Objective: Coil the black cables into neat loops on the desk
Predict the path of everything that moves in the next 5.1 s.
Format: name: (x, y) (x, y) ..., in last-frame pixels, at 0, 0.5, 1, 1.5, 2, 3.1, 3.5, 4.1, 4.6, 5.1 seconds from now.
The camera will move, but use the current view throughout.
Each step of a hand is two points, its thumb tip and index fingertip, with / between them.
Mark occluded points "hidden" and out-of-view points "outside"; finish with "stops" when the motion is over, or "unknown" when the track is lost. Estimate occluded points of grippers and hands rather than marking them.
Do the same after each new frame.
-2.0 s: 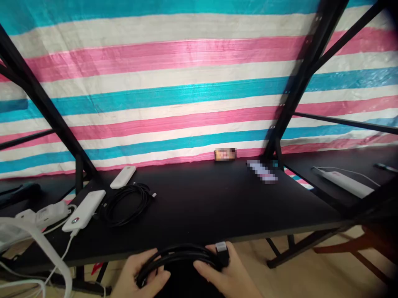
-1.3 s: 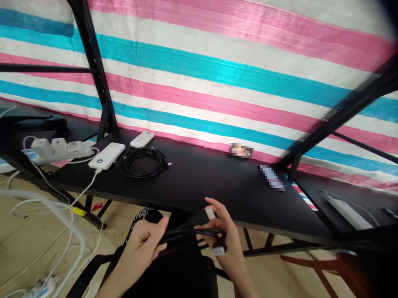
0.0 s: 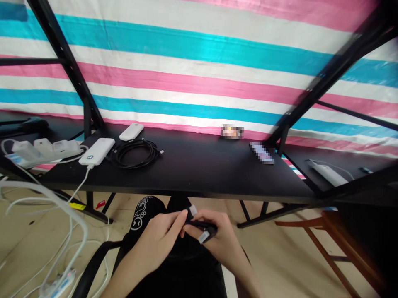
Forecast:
black cable with silver plugs: (192, 233) (184, 245) (195, 207) (193, 154) (189, 152) (191, 156) (192, 155) (194, 143) (189, 144) (194, 153)
left hand: (185, 210)/(178, 237) (190, 214)/(176, 252) (170, 187)/(171, 205) (180, 136)/(175, 153) (184, 135)/(179, 144) (182, 142)/(182, 143) (184, 147)/(186, 145) (186, 144)/(185, 143) (179, 136)/(180, 138) (180, 136)/(187, 146)
right hand: (185, 225)/(189, 232) (182, 239)/(187, 212) (225, 184)/(222, 183) (204, 134)/(201, 137) (202, 138)/(205, 136) (199, 140)/(200, 148) (199, 136)/(199, 132) (207, 132)/(205, 140) (199, 138)/(198, 140) (203, 135)/(198, 139)

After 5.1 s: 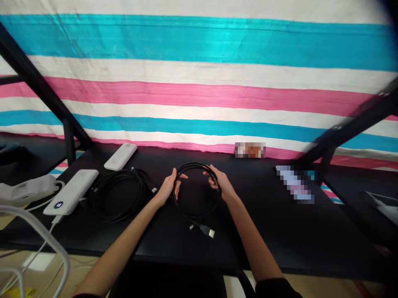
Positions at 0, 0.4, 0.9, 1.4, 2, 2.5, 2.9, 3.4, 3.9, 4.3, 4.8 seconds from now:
black cable with silver plugs: (197, 192) (194, 192) (193, 192) (196, 178) (206, 167) (202, 165) (200, 172) (194, 185) (194, 189) (193, 192) (193, 196)
left hand: (177, 168)/(188, 179) (178, 167)/(182, 179) (178, 167)/(182, 178) (185, 174)/(186, 177) (196, 188)/(194, 186) (192, 187)/(192, 181) (190, 187)/(193, 189) (178, 172)/(175, 167) (181, 173)/(182, 168) (181, 172)/(183, 177) (183, 177)/(182, 173)
right hand: (209, 164)/(203, 167) (205, 168)/(202, 167) (203, 167)/(201, 168) (217, 160)/(210, 165) (232, 158)/(222, 165) (217, 161)/(214, 161) (216, 163)/(212, 165) (205, 168)/(201, 170) (202, 171)/(203, 162) (204, 170)/(200, 165) (201, 175)/(198, 169)

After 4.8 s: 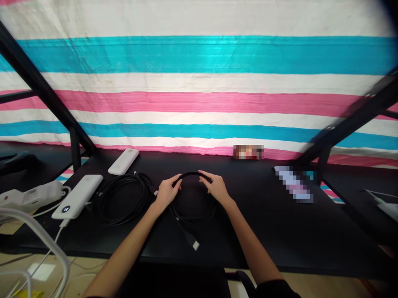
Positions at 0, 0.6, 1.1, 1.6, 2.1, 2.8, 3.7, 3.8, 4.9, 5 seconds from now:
black cable with silver plugs: (193, 198) (194, 198) (187, 183) (196, 174) (193, 172) (194, 175) (192, 176) (188, 180) (193, 200) (194, 204)
left hand: (183, 179)/(183, 176) (185, 180)/(186, 173) (172, 170)/(176, 172) (190, 181)/(193, 183) (182, 175)/(184, 178) (185, 176)/(184, 173) (175, 175)/(172, 166) (172, 174)/(168, 167) (186, 183)/(186, 176) (187, 184)/(188, 177)
right hand: (201, 177)/(198, 171) (201, 176)/(197, 170) (198, 173)/(196, 180) (208, 168)/(207, 179) (204, 170)/(200, 177) (205, 171)/(202, 176) (205, 170)/(201, 169) (202, 173)/(197, 173) (197, 180)/(197, 171) (197, 180)/(196, 176)

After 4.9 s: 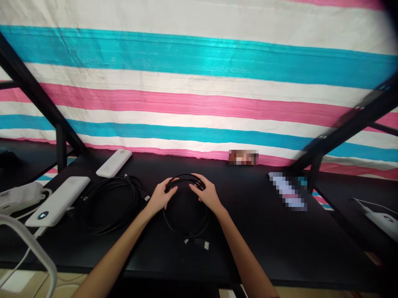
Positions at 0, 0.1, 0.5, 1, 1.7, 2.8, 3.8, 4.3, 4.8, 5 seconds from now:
black cable with silver plugs: (186, 207) (187, 211) (186, 212) (195, 185) (189, 183) (189, 185) (183, 183) (186, 181) (183, 207) (182, 209)
left hand: (180, 188)/(180, 180) (180, 190)/(182, 182) (180, 187)/(181, 183) (181, 183)/(182, 185) (175, 178)/(174, 184) (175, 182)/(174, 180) (170, 178)/(171, 178) (174, 179)/(176, 180) (175, 182)/(173, 175) (176, 185)/(177, 177)
right hand: (191, 185)/(191, 176) (191, 186)/(190, 181) (191, 181)/(191, 182) (213, 169)/(209, 172) (203, 175)/(202, 171) (199, 180)/(204, 168) (188, 188)/(184, 187) (203, 175)/(206, 171) (195, 178)/(189, 180) (192, 180)/(188, 176)

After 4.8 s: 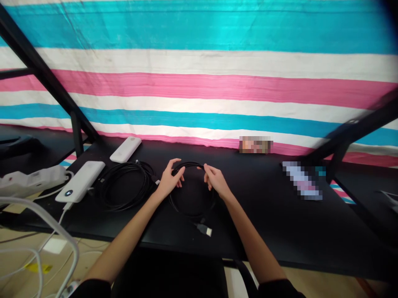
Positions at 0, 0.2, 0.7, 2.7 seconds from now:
black cable with silver plugs: (193, 192) (192, 193) (193, 200) (192, 188)
left hand: (185, 168)/(182, 161) (186, 171)/(186, 164) (187, 175)/(187, 170) unknown
right hand: (204, 164)/(198, 167) (201, 166)/(197, 163) (197, 173)/(193, 170) (209, 173)/(203, 170)

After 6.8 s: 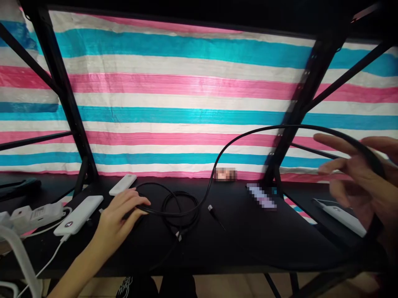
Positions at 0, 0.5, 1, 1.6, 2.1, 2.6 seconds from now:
long black cable: (261, 170) (229, 175) (194, 184) (203, 250) outside outside
left hand: (142, 206)/(148, 206) (174, 165)/(168, 165) (176, 181)/(169, 161) (181, 207)/(178, 230) (195, 237)/(200, 244) outside

